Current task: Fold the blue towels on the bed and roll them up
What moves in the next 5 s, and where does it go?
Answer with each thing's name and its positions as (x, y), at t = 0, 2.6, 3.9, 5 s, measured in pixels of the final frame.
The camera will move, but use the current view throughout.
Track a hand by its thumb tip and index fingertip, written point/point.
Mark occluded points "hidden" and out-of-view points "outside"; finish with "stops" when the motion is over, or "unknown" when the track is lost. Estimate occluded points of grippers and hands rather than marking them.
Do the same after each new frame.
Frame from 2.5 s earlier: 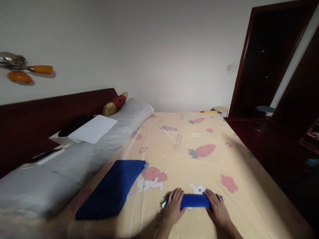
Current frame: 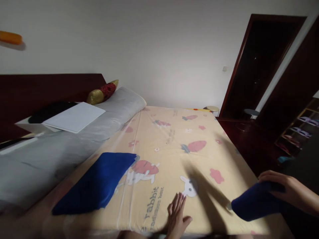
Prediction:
blue towel: (258, 201) (303, 191) stops
blue towel: (99, 182) (94, 185) (202, 180) (187, 185)
left hand: (186, 221)/(186, 197) (114, 161)/(115, 164) (155, 180)/(157, 180) (131, 161)/(129, 161)

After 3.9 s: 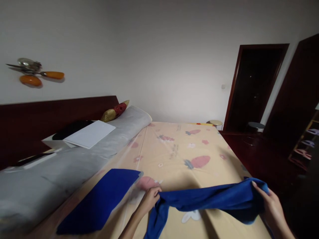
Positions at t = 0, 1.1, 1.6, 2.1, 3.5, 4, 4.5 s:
blue towel: (207, 199) (190, 203) (198, 198) (204, 209) (207, 219) (199, 198) (205, 206)
left hand: (159, 197)/(161, 197) (138, 174)/(136, 175) (145, 182)/(146, 182) (145, 200)/(144, 196) (117, 193)/(118, 191) (125, 185)/(125, 184) (126, 187)/(124, 190)
right hand: (250, 184)/(248, 183) (250, 193)/(248, 192) (264, 187)/(263, 183) unknown

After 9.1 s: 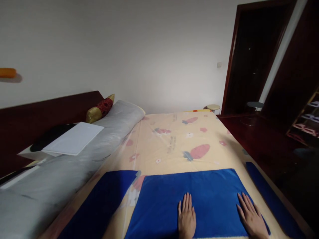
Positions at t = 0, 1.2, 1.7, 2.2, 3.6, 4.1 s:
left hand: (192, 208)/(192, 195) (143, 217)/(141, 205) (142, 217)/(142, 204) (142, 210)/(141, 200) (151, 185)/(148, 178) (191, 184)/(191, 174)
right hand: (237, 209)/(239, 195) (183, 212)/(184, 197) (193, 190)/(193, 179) (229, 184)/(229, 174) (230, 184)/(230, 175) (191, 186)/(190, 178)

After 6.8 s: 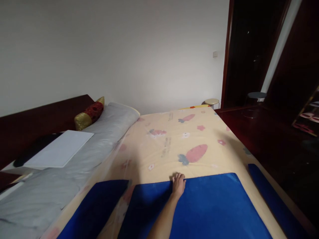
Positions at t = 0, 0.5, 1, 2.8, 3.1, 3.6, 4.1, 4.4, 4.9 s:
blue towel: (189, 208) (188, 205) (187, 206) (192, 199) stops
left hand: (184, 180)/(186, 179) (183, 179)/(184, 178) (144, 173)/(145, 172) outside (181, 236)/(186, 219) (170, 238)/(168, 221) (186, 233)/(186, 217) (187, 221)/(186, 207) (182, 193)/(183, 182)

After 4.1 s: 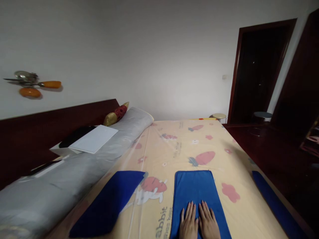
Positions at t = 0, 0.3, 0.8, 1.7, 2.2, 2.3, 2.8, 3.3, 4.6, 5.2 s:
left hand: (195, 220)/(196, 205) (196, 210)/(196, 197) (192, 188)/(193, 178) (193, 181)/(195, 172) (184, 178)/(183, 170) (189, 182)/(189, 173) (184, 202)/(184, 191) (196, 218)/(198, 206) unknown
right hand: (201, 219)/(197, 206) (199, 210)/(197, 199) (194, 188)/(193, 180) (194, 182)/(193, 175) (204, 179)/(205, 172) (200, 182)/(200, 175) (206, 201)/(208, 192) (198, 218)/(196, 206) unknown

